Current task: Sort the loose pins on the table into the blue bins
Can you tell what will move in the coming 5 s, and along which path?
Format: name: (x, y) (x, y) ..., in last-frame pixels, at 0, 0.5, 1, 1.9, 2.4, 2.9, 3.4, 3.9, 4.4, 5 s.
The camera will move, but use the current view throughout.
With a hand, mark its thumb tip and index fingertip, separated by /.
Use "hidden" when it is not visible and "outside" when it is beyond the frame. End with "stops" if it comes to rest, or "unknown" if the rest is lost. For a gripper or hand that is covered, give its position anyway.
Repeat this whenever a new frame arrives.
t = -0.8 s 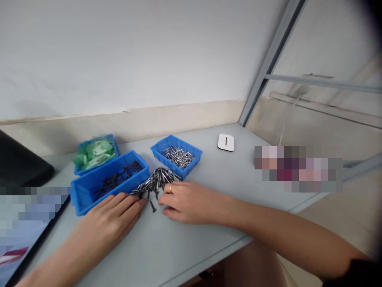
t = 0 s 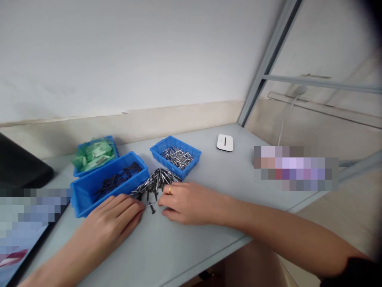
silver nail: (150, 204) (154, 208) (159, 213) (154, 215) (152, 214) stops
left hand: (141, 213)/(143, 212) (141, 214)/(146, 209) (146, 222)/(153, 214) (149, 220)/(153, 216) (147, 220)/(152, 216) (146, 219)/(150, 214) (146, 218)/(149, 214) (145, 218)/(151, 212) (146, 219)/(150, 214) (147, 219)/(151, 215)
right hand: (164, 212)/(165, 208) (164, 212)/(166, 208) (155, 221)/(161, 212) (152, 221)/(162, 215) (153, 219)/(162, 213) (155, 215)/(164, 211) stops

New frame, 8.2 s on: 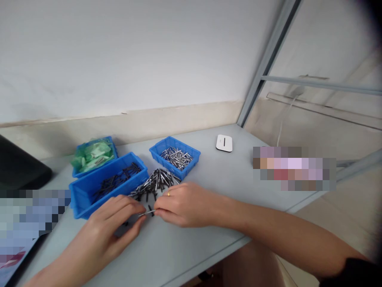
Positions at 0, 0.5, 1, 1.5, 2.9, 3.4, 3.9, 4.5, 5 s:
silver nail: (147, 213) (147, 213) (147, 214) (147, 214) (143, 218) (150, 217) (150, 203) (147, 205) (133, 193)
left hand: (144, 219)/(147, 216) (144, 220)/(146, 215) (143, 219)/(146, 216) (144, 219)/(147, 216) (144, 220)/(147, 219) (147, 222)/(154, 222) (138, 213)/(145, 210) (135, 214)/(140, 212) (120, 203)/(125, 201)
right hand: (154, 214)/(162, 210) (154, 213)/(162, 210) (154, 215)/(162, 211) (154, 215)/(162, 211) (150, 221)/(157, 214) (152, 218)/(153, 215) (156, 203)/(159, 203) (158, 205)/(158, 205) (161, 201)/(158, 201)

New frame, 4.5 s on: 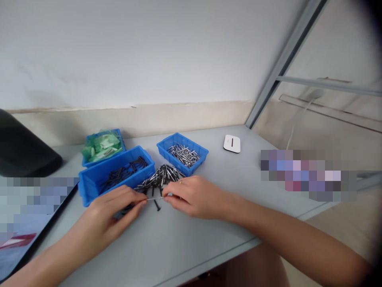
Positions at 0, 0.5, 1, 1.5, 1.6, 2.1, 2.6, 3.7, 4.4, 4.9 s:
silver nail: (154, 199) (141, 186) (152, 198) hidden hidden hidden hidden hidden hidden hidden
left hand: (142, 207)/(147, 205) (128, 195)/(133, 194) (140, 206)/(146, 205) (147, 214)/(153, 211) (149, 215)/(155, 215) (150, 217)/(155, 217) (146, 212)/(151, 212) (136, 213)/(133, 212) unknown
right hand: (165, 200)/(164, 200) (168, 197)/(164, 196) (163, 215)/(161, 208) (187, 160)/(186, 157) (183, 164)/(182, 160) (180, 234)/(172, 216) (172, 205)/(167, 203) (165, 217)/(164, 207) (167, 211)/(167, 207) (154, 206)/(159, 206)

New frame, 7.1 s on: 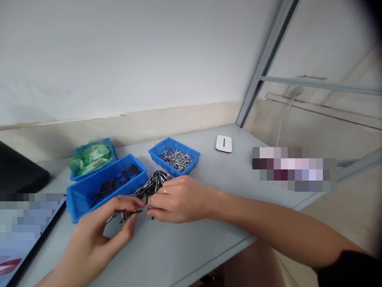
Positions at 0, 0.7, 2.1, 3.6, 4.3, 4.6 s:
left hand: (133, 215)/(136, 214) (142, 216)/(145, 216) (146, 214)/(149, 216) (149, 222)/(148, 232) (141, 210)/(144, 207) (138, 208)/(142, 204)
right hand: (146, 214)/(158, 206) (153, 206)/(152, 209) (148, 218)/(152, 214) (152, 214)/(147, 215) (151, 203)/(151, 201) (150, 207)/(152, 206)

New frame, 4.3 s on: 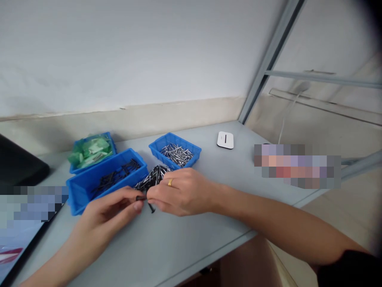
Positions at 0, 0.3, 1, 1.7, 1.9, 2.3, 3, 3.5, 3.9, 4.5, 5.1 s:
left hand: (142, 204)/(145, 201) (138, 203)/(142, 199) (147, 207)/(148, 210) (146, 218)/(144, 227) (150, 227)/(142, 235) (147, 215)/(144, 220) (138, 201)/(141, 200) (94, 171)/(93, 166) (131, 209)/(138, 203) (144, 215)/(149, 216) (139, 213)/(151, 217)
right hand: (152, 198)/(152, 196) (150, 202)/(152, 200) (155, 200)/(148, 202) (151, 212)/(136, 212) (155, 221)/(145, 220) (157, 203)/(155, 206) (151, 215)/(148, 208) (153, 222)/(164, 210) (158, 216)/(163, 207) (158, 211)/(162, 205) (158, 212)/(162, 206)

